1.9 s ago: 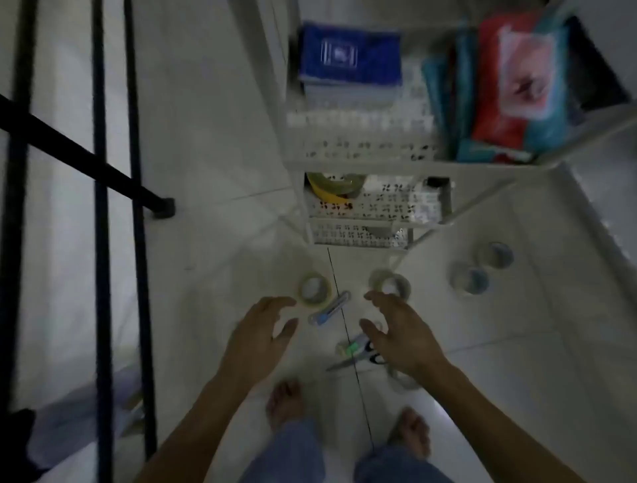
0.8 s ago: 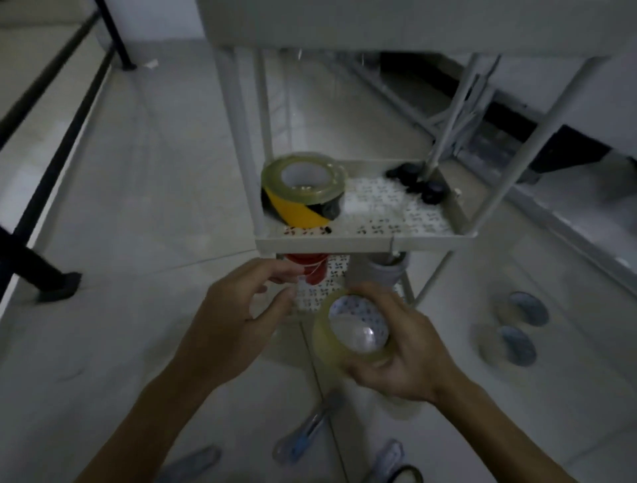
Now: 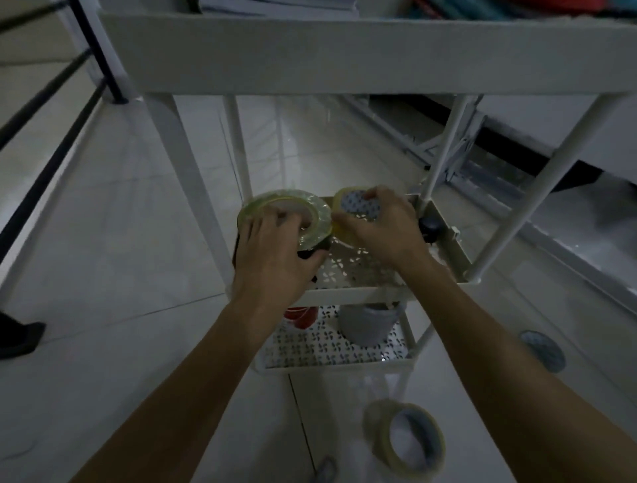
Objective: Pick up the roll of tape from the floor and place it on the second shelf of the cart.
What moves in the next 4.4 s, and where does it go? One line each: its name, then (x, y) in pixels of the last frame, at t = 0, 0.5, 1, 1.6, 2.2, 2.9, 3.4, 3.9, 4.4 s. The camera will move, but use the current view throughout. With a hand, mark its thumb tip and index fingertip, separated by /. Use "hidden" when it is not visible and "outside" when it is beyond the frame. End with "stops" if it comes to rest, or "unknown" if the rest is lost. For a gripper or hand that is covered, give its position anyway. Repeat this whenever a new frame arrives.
yellowish clear tape roll: (355, 212) (365, 223) stops
yellowish clear tape roll: (410, 438) (410, 438) (420, 444) (441, 326) (438, 259) (432, 261) stops
thin clear tape roll: outside outside outside outside outside outside outside (485, 422) (493, 417)
left hand: (329, 249)/(305, 218) (385, 327)/(384, 323) outside/(427, 406) (470, 359)/(454, 284) (464, 263)/(439, 247) outside outside (473, 445)/(464, 399) (472, 423)/(450, 383)
right hand: (333, 213)/(361, 199) (425, 275)/(427, 265) (503, 461)/(496, 458) (481, 354)/(475, 358) (471, 352)/(465, 355) (541, 437)/(534, 441) outside (502, 406)/(535, 384) (519, 414)/(529, 387)

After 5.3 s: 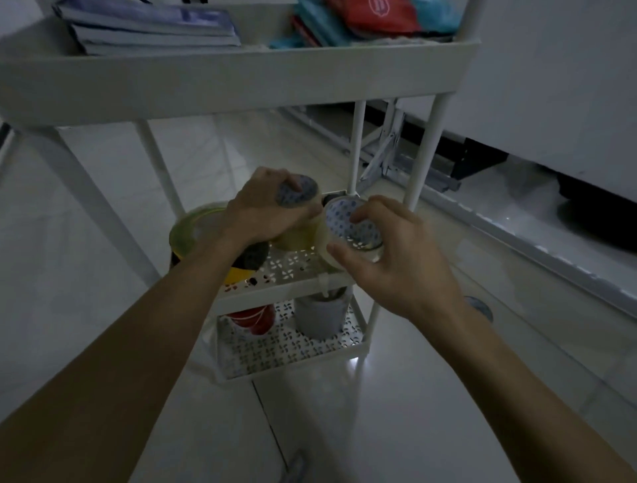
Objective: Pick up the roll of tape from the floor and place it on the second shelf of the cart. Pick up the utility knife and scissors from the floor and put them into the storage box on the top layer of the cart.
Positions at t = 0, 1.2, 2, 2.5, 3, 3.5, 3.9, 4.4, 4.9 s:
whitish clear tape roll: (478, 310) hidden (468, 312) (444, 301) (283, 252) (210, 216) (205, 216) (215, 217) (215, 217)
blue utility knife: (296, 466) (296, 466) (296, 466) (296, 466) (296, 466) (296, 466) (296, 466) (296, 466) outside
left hand: (321, 210)/(301, 190) (319, 245)/(317, 231) (441, 325)/(441, 316) (415, 337)/(416, 331) (227, 279)/(222, 255) (225, 286)/(220, 271) (227, 302)/(229, 281) (203, 392)/(209, 384) outside
right hand: (331, 240)/(350, 216) (363, 239)/(370, 240) (464, 329)/(472, 292) (445, 313)/(443, 273) (275, 278)/(277, 202) (194, 226)/(199, 185) (191, 227)/(202, 188) (228, 324)/(238, 325) outside

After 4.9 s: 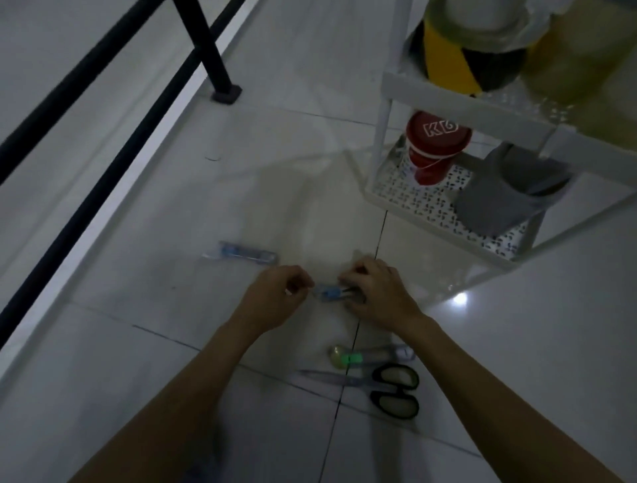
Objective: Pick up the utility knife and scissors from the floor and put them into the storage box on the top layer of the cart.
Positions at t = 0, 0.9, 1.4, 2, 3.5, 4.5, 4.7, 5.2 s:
blue utility knife: (336, 293) (390, 185) hidden hidden outside stops
blue utility knife in clear wrapper: (245, 253) (304, 190) hidden hidden outside stops
green utility knife: (370, 356) (370, 356) hidden hidden hidden (376, 346) (408, 322) (432, 329)
black and green handled scissors: (370, 385) (370, 385) (370, 385) (370, 385) (370, 385) (370, 385) (370, 385) (389, 367)
left hand: (302, 291)/(308, 289) (328, 188)/(330, 196) unknown
right hand: (347, 303)/(345, 283) (389, 190)/(387, 200) unknown

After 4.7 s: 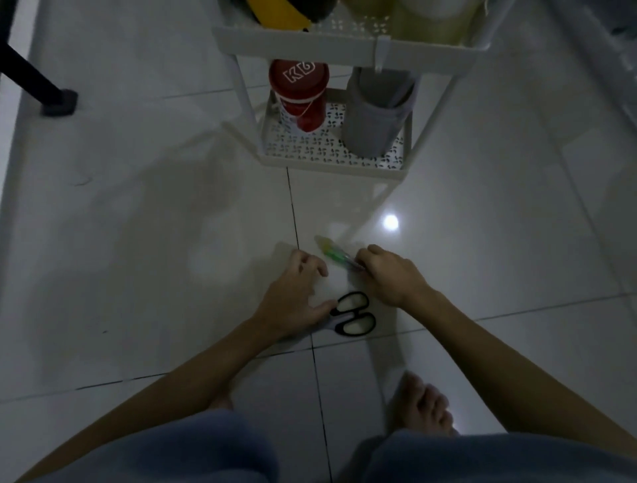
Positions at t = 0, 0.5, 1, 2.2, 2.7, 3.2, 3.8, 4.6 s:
green utility knife: (343, 257) (371, 252) (394, 37) hidden hidden hidden hidden hidden
black and green handled scissors: (335, 319) (345, 300) (297, 173) hidden hidden hidden hidden hidden
left hand: (334, 305)/(322, 278) (350, 321)/(353, 289) (324, 168)/(318, 117) unknown
right hand: (359, 271)/(363, 267) (378, 265)/(383, 259) (379, 109)/(380, 90) outside outside unknown

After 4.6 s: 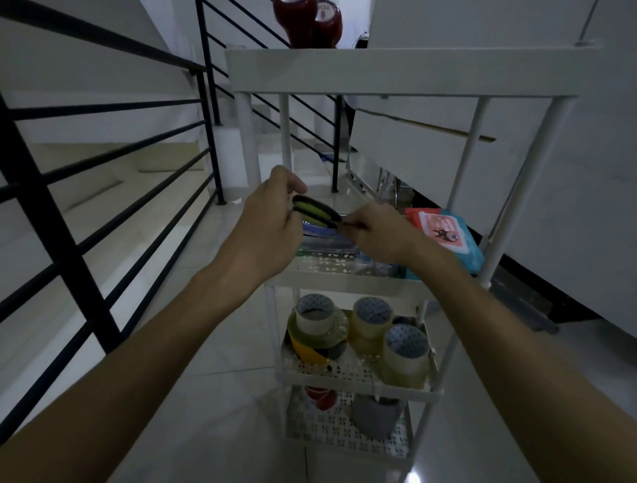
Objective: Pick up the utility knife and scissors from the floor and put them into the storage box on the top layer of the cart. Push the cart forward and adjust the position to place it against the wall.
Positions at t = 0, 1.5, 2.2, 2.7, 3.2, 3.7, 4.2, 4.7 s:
black and green handled scissors: (330, 219) (314, 261) (320, 260) (320, 260) (320, 260) (320, 260) hidden hidden
white tiered storage cart: (373, 269) (373, 269) (373, 269) (373, 269) (373, 269) (373, 269) (373, 269) (360, 289)
left hand: (287, 209)/(304, 191) (305, 231)/(314, 228) (306, 233)/(309, 226) (333, 259)/(339, 255) (317, 250)/(324, 241) outside (281, 16)/(283, 19) (281, 65)/(265, 67)
right hand: (343, 225)/(345, 240) (330, 263)/(328, 257) (343, 247)/(350, 250) (355, 248)/(352, 253) (385, 249)/(376, 238) outside (544, 24)/(536, 33) (501, 57)/(510, 71)

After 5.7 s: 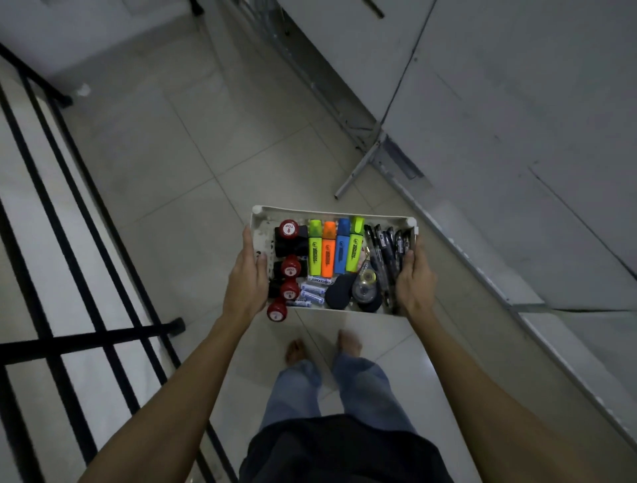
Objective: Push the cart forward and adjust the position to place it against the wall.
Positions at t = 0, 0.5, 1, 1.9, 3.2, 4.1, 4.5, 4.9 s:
white tiered storage cart: (332, 261) (363, 254) (354, 252) (372, 255) (433, 240) (436, 232) (428, 233) (425, 226)
left hand: (262, 252)/(246, 224) (304, 212)/(302, 181) (296, 212)/(294, 186) (346, 255)/(321, 230) (435, 177)/(442, 143) (438, 162)/(452, 131) (432, 157)/(438, 135) (414, 158)/(408, 167)
right hand: (412, 250)/(415, 233) (444, 267)/(452, 256) (438, 258)/(444, 245) (484, 227)/(483, 208) (562, 263)/(577, 257) (530, 263)/(502, 269) (524, 262)/(501, 275) (535, 246)/(508, 264)

